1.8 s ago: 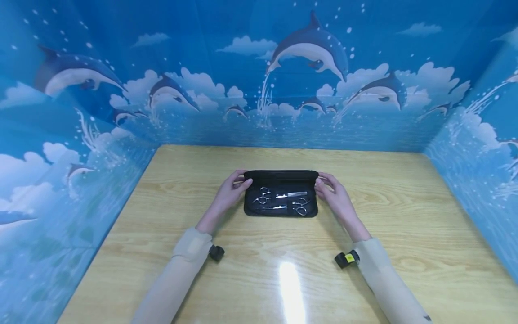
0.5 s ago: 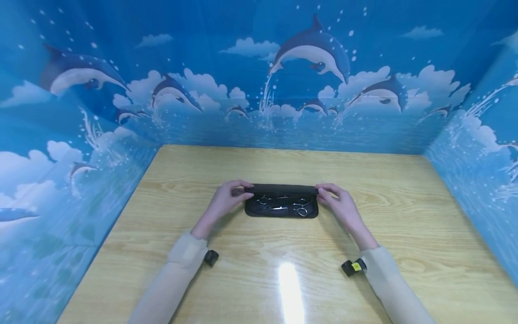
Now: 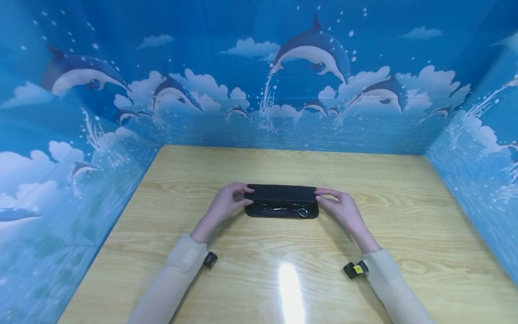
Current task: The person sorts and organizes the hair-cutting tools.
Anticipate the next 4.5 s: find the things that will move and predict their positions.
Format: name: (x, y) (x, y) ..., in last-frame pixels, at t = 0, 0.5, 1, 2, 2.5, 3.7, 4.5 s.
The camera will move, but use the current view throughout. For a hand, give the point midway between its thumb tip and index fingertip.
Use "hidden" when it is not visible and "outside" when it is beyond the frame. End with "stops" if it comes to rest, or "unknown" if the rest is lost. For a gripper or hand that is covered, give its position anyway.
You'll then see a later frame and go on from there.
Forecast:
left hand: (252, 197) (251, 202) (252, 205) (252, 207) (252, 208) (245, 186) (244, 186)
right hand: (316, 195) (315, 200) (314, 205) (294, 200) (272, 207) (273, 206) unknown

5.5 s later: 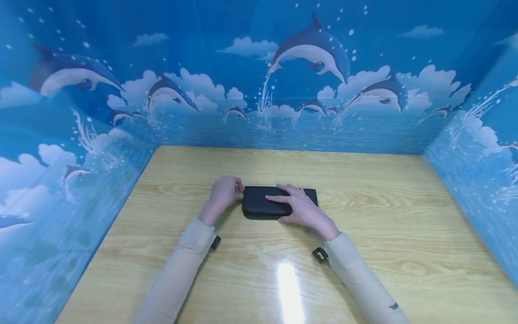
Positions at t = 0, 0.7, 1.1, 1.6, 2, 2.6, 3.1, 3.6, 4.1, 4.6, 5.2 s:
left hand: (241, 194) (238, 197) (239, 196) (241, 194) (240, 197) (239, 198) (239, 198) (238, 199) (238, 202) (238, 203) (238, 206)

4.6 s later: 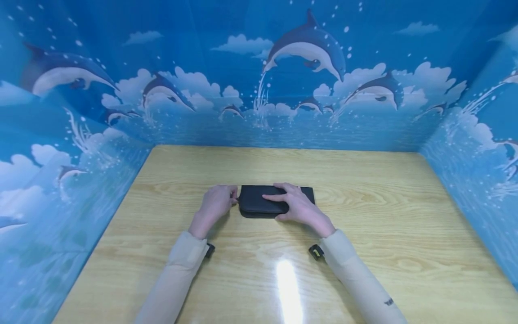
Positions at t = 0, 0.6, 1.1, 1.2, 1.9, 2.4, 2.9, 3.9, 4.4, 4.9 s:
left hand: (235, 202) (235, 205) (236, 206) (235, 206) (236, 208) (236, 209) (236, 211) (237, 214) stops

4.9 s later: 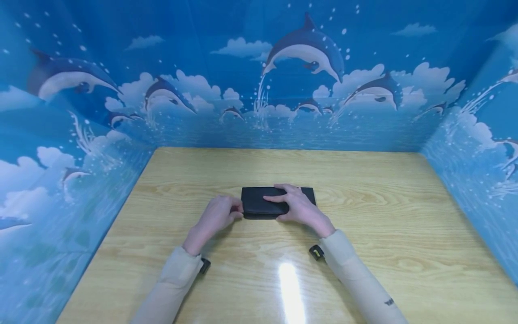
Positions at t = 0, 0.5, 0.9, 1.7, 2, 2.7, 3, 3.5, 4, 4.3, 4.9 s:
left hand: (241, 216) (244, 218) (246, 219) (247, 220) (248, 220) (250, 220) (250, 220) (252, 221) (255, 221) stops

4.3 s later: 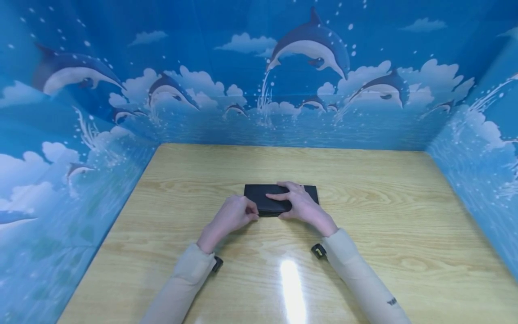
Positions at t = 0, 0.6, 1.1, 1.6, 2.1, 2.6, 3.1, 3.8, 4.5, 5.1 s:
left hand: (257, 219) (261, 218) (262, 218) (265, 218) (268, 218) stops

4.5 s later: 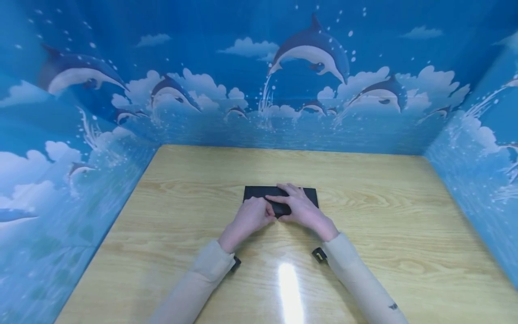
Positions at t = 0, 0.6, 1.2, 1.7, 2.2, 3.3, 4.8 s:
left hand: (274, 219) (272, 219) (272, 213) (270, 198) stops
right hand: (272, 209) (274, 216) (273, 217) (276, 217) (279, 218) (283, 217) (289, 218)

